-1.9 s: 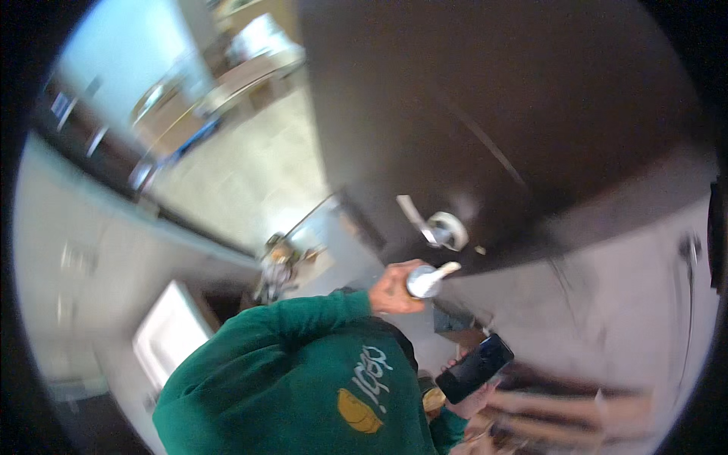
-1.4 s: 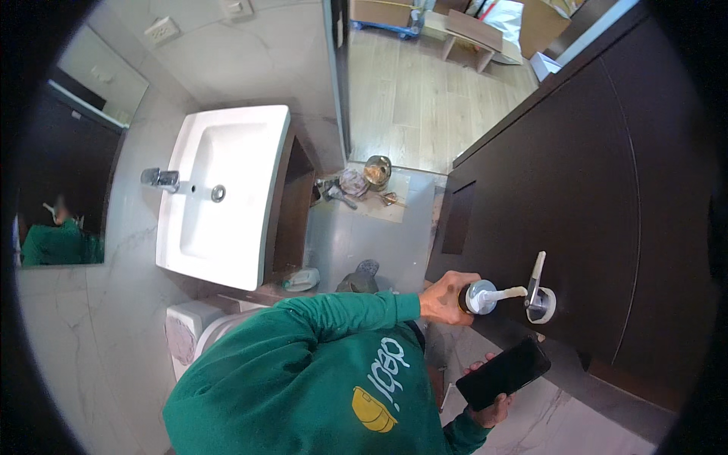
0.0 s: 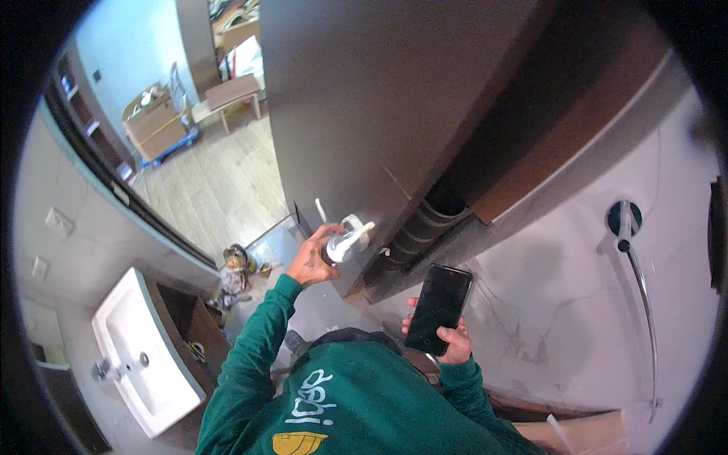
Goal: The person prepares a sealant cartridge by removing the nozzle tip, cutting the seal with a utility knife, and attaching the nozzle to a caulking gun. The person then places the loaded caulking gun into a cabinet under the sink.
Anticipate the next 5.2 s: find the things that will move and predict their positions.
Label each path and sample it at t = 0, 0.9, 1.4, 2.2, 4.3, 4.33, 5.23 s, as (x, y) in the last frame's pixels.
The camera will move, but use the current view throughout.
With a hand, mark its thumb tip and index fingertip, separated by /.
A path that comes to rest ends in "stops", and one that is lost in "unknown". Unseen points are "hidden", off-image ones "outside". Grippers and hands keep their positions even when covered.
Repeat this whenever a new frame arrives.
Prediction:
caulking gun with sealant cartridge: (334, 250) (233, 284) (199, 296) (203, 314) (197, 311) (198, 313) (202, 322)
black smartphone: (438, 309) (421, 229) (382, 215) (386, 177) (387, 179) (387, 178) (396, 181)
dark brown door with lever handle: (370, 125) (191, 87) (149, 122) (169, 85) (140, 46) stops
brown wooden cabinet door: (546, 119) (546, 119) (546, 119) (546, 119) (515, 80) (513, 78) (510, 77)
left hand: (337, 271)/(341, 245) (245, 297)/(240, 271) (216, 304)/(182, 257) (213, 308)/(196, 284) (212, 315)/(198, 294) (212, 316)/(198, 296) (216, 336)/(193, 308)
right hand: (440, 330)/(425, 296) (421, 229)/(413, 210) (380, 215)/(370, 202) (394, 168)/(383, 158) (390, 197)/(396, 173) (390, 195)/(396, 174) (401, 196)/(402, 170)

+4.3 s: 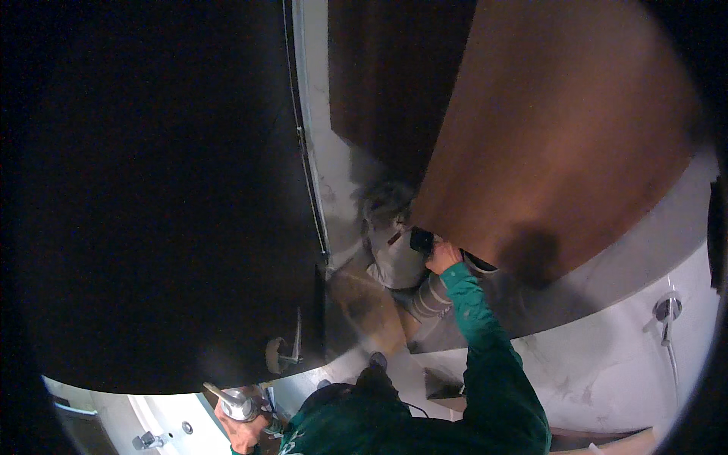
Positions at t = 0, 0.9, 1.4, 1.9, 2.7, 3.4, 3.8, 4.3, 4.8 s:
caulking gun with sealant cartridge: (246, 406) (247, 406) (243, 411) (248, 424) (317, 344) (301, 375) (286, 396) (274, 404) (259, 401)
black smartphone: (423, 241) (427, 243) (428, 246) (427, 245) (413, 258) (410, 336) (374, 349) (378, 350) (407, 326)
brown wooden cabinet door: (557, 136) (553, 132) (544, 134) (540, 117) (543, 87) (584, 120) (600, 187) (641, 228) (666, 262)
left hand: (261, 409)/(243, 389) (263, 417)/(237, 395) (263, 422)/(245, 400) (258, 428)/(253, 403) (334, 365)/(327, 341) (320, 390)/(313, 347) (298, 416)/(302, 381) (287, 424)/(294, 390) (276, 416)/(281, 401)
right hand: (428, 260)/(431, 236) (439, 261)/(439, 233) (440, 267)/(439, 238) (430, 266)/(430, 240) (396, 274)/(403, 243) (397, 341)/(411, 303) (378, 355)/(397, 313) (385, 348)/(432, 319) (428, 299)/(431, 285)

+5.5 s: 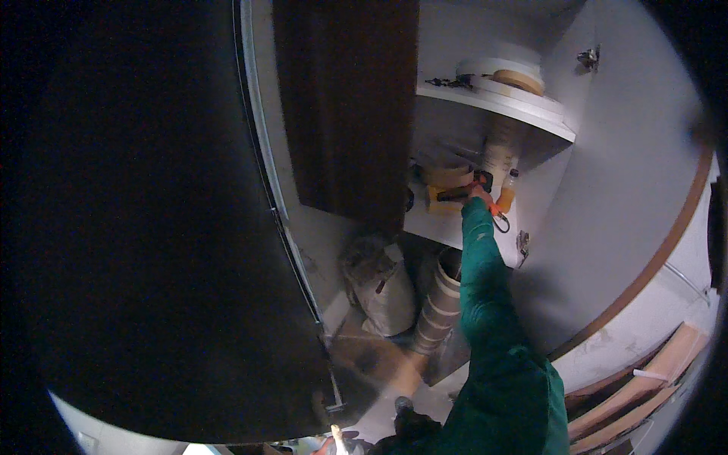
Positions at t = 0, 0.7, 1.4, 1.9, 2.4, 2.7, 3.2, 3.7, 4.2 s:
caulking gun with sealant cartridge: (340, 445) (346, 425) (344, 422) (342, 421) outside outside outside outside outside
dark brown door with lever handle: (148, 227) (148, 227) (148, 227) (148, 227) (148, 227) (148, 227) (148, 227) (286, 232) (244, 279)
brown wooden cabinet door: (620, 182) (620, 182) (620, 182) (620, 182) (620, 182) (620, 182) (538, 251) (463, 254) (463, 254)
left hand: outside/(367, 444) (373, 438)/(362, 422) (372, 424)/(358, 409) (374, 440)/(357, 425) outside/(361, 441) outside/(365, 450) outside outside outside
right hand: (478, 181)/(475, 183) (471, 191)/(481, 192) (461, 174)/(468, 167) (467, 165)/(474, 163) (392, 300)/(390, 293) (448, 402)/(440, 401) (477, 341)/(463, 336) (357, 347)/(346, 353) (330, 370)/(326, 373)

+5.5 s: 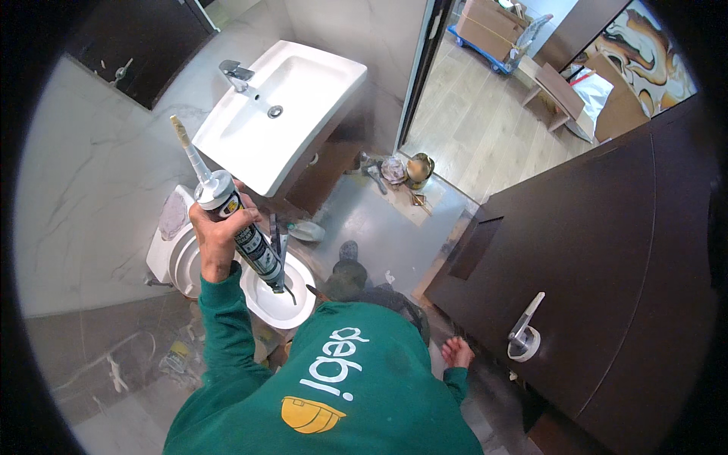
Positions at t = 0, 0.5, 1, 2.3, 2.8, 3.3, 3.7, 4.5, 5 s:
caulking gun with sealant cartridge: (245, 233) (239, 237) (224, 240) (414, 198) (417, 205) (432, 193) (410, 178) (415, 167) (421, 150)
left hand: (250, 210)/(240, 184) (241, 215)/(232, 189) (214, 224)/(197, 203) (360, 262)/(346, 257) (382, 295)/(369, 291) (377, 282)/(359, 289) (333, 236)/(334, 228) (337, 221)/(334, 199) (330, 156)/(327, 152)
right hand: (463, 337)/(459, 337) (485, 320)/(492, 321) (401, 229)/(400, 216) (449, 184)/(418, 168) (447, 183)/(418, 172) (456, 157)/(425, 143) (444, 158)/(418, 139) (443, 155)/(422, 134) (456, 165)/(428, 144)

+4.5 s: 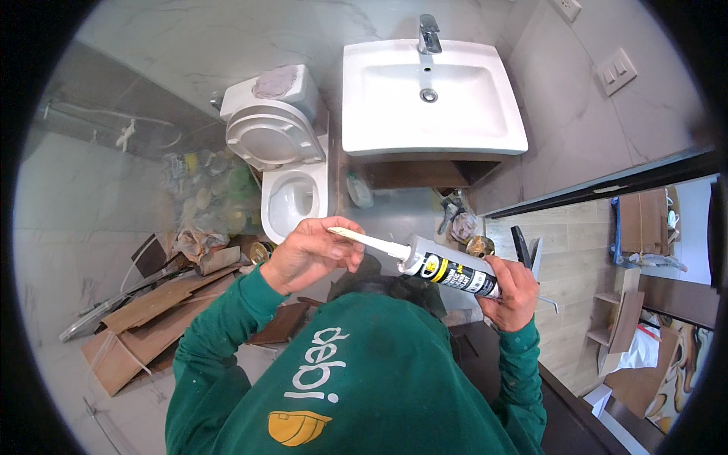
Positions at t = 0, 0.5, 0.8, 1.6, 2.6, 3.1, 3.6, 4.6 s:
caulking gun with sealant cartridge: (453, 271) (470, 268) (481, 265) (475, 251) (493, 266) (497, 260) (495, 258) (473, 265)
left hand: (340, 250)/(360, 231) (383, 207)/(388, 199) (391, 200)/(398, 189) (364, 189)/(384, 191) (386, 203)/(402, 180) (388, 198)/(402, 181) (365, 207)/(376, 185) (358, 238)/(357, 226)
right hand: (482, 288)/(487, 257) (475, 311)/(481, 270) (481, 315)/(488, 277) (482, 288)/(500, 248) (499, 309)/(500, 268) (505, 304)/(506, 269) (510, 294)/(521, 259) (494, 304)/(496, 263)

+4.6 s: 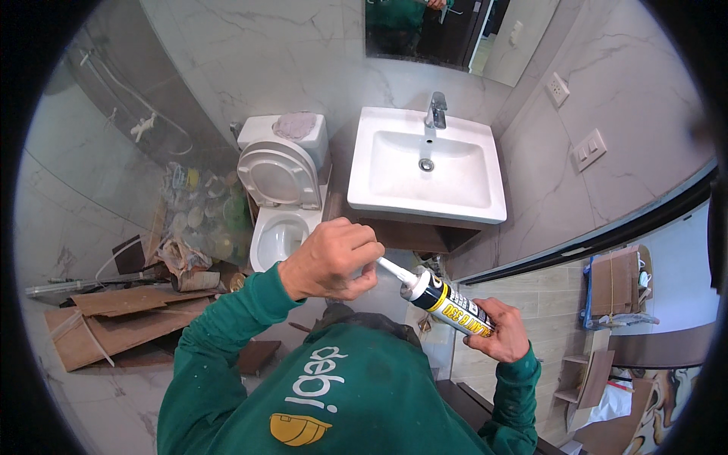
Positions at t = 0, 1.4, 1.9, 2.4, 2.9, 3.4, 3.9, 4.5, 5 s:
caulking gun with sealant cartridge: (453, 306) (457, 302) (455, 302) (452, 298) (463, 301) (452, 295) (456, 295) (460, 289) (439, 278)
left hand: (368, 268)/(370, 257) (387, 250)/(396, 237) (383, 242)/(389, 236) (386, 230)/(391, 231) (407, 227)/(418, 222) (392, 222)/(397, 226) (395, 223)/(402, 219) (406, 224)/(413, 219) (375, 204)/(377, 208)
right hand: (470, 339)/(473, 305) (463, 342)/(465, 309) (460, 337)/(467, 305) (457, 330)/(476, 301) (461, 333)/(482, 309) (455, 326)/(476, 300) (458, 326)/(478, 299) (460, 324)/(478, 298) (446, 315)/(465, 290)

